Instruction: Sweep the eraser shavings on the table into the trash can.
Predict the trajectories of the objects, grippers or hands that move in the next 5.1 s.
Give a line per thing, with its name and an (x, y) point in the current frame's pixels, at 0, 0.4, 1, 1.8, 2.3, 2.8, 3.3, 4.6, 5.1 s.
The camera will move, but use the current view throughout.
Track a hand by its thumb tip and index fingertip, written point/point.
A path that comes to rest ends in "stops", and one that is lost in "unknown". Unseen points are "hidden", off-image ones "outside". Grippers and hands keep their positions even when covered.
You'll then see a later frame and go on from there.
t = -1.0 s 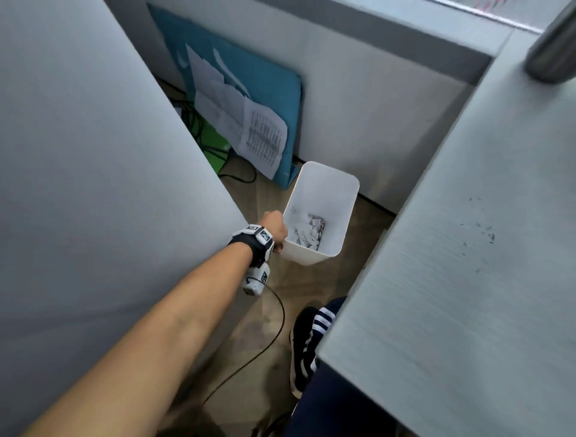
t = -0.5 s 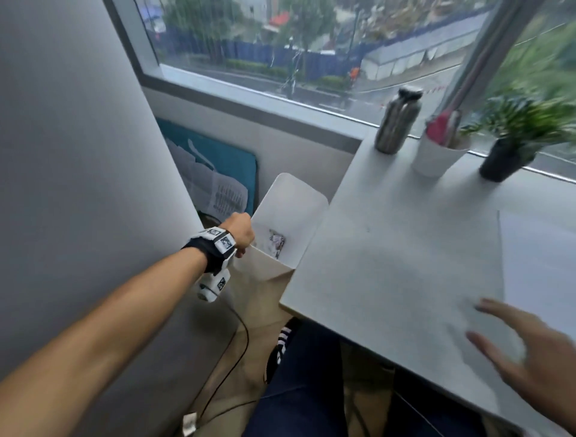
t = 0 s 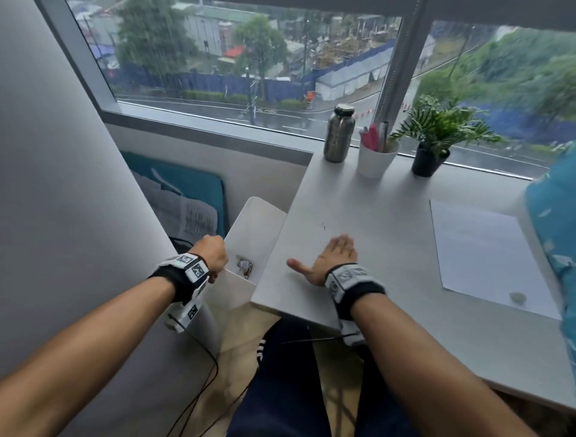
white plastic trash can: (251, 250) (256, 243) (259, 240) (258, 241) (255, 254) (251, 247) (255, 238) (251, 267) hidden
left hand: (213, 256)/(216, 271) (228, 240)/(227, 246) (233, 236)/(232, 244) (230, 239)/(229, 248) (227, 247)/(228, 254) (222, 241)/(221, 249) (230, 231)/(227, 237) (224, 288)/(222, 289) unknown
right hand: (287, 260)/(336, 237) (287, 238)/(327, 218) (304, 226)/(338, 207) (245, 266)/(274, 227) (262, 271)/(300, 233) (289, 243)/(330, 220) (306, 218)/(343, 205) (323, 313)/(312, 239) unknown

